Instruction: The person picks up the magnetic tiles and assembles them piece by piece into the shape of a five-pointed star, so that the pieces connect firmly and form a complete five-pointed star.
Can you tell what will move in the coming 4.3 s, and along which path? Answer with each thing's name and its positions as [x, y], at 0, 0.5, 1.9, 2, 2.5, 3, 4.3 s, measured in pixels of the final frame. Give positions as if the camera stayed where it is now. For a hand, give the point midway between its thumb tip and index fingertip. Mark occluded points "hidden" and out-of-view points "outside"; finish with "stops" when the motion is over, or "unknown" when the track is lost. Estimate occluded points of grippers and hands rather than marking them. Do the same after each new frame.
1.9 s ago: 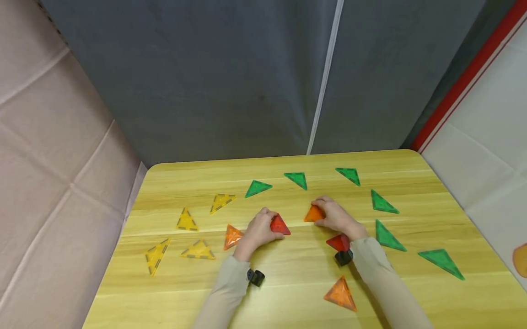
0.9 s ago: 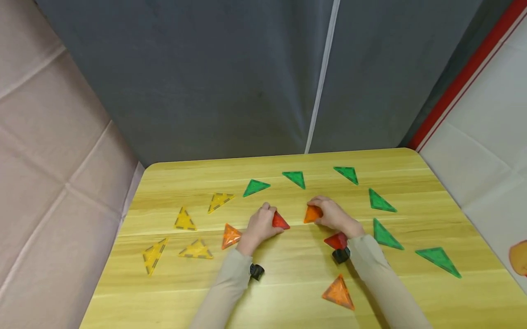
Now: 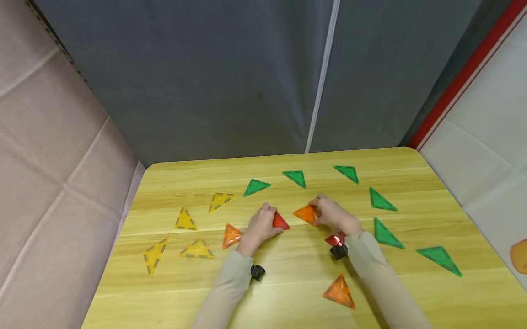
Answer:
orange triangular tile: [306, 215] [309, 216] [305, 218] [305, 215] [304, 214] [302, 213] [292, 211]
right hand: [312, 215] [309, 217] [305, 218] [306, 217] [306, 213] [307, 215] [295, 212]

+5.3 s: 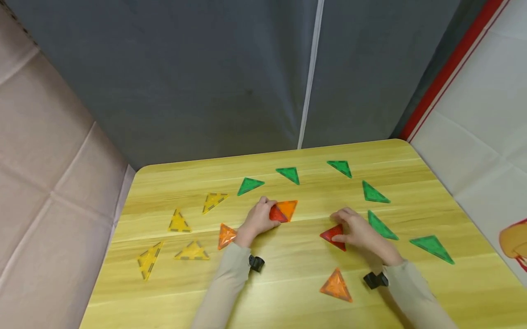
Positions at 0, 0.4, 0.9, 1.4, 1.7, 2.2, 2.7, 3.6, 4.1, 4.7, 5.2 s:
red triangular tile: [335, 237] [334, 237] [336, 235] [329, 228] [321, 224] [311, 217] [300, 213] stops
right hand: [333, 230] [336, 240] [338, 234] [331, 227] [323, 223] [312, 216] [303, 213] [293, 212] stops

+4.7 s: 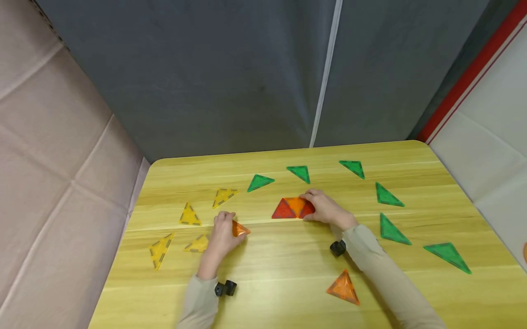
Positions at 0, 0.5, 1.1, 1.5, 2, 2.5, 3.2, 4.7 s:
orange triangular tile: [238, 230] [239, 230] [244, 230] [249, 232] [261, 230] [273, 226] [281, 221] [284, 225]
left hand: [239, 226] [239, 230] [244, 231] [250, 233] [262, 230] [273, 229] [280, 226] [283, 215]

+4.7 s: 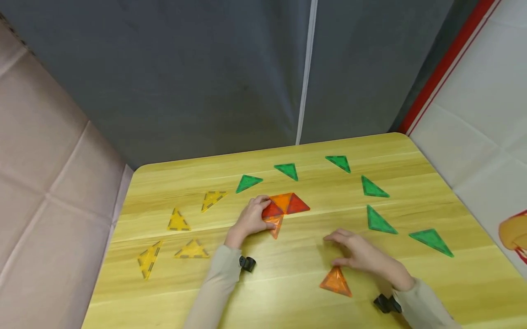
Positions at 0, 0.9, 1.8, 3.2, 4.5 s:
orange triangular tile: [336, 282] [336, 282] [316, 251] [300, 220] [301, 220]
right hand: [329, 254] [341, 285] [321, 254] [305, 226] [306, 223]

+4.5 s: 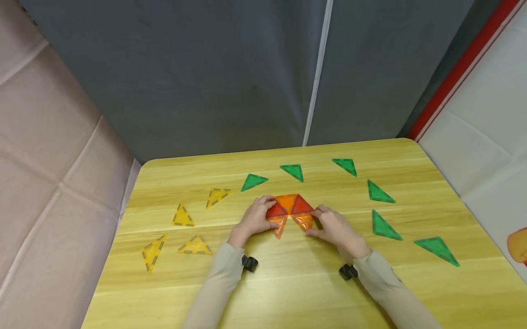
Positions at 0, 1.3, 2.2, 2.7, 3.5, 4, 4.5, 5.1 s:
yellow triangular tile: [152, 251] [152, 251] [151, 252] [161, 259] [174, 255] stops
yellow triangular tile: [217, 196] [217, 196] [217, 196] [217, 196] [217, 196] [217, 196] [217, 196] [207, 202]
left hand: [278, 214] [193, 229] [149, 257] [159, 266] [171, 263] [166, 257] [175, 223] [184, 216]
right hand: [310, 225] [228, 227] [196, 251] [200, 256] [191, 258] [194, 248] [208, 198] [208, 203]

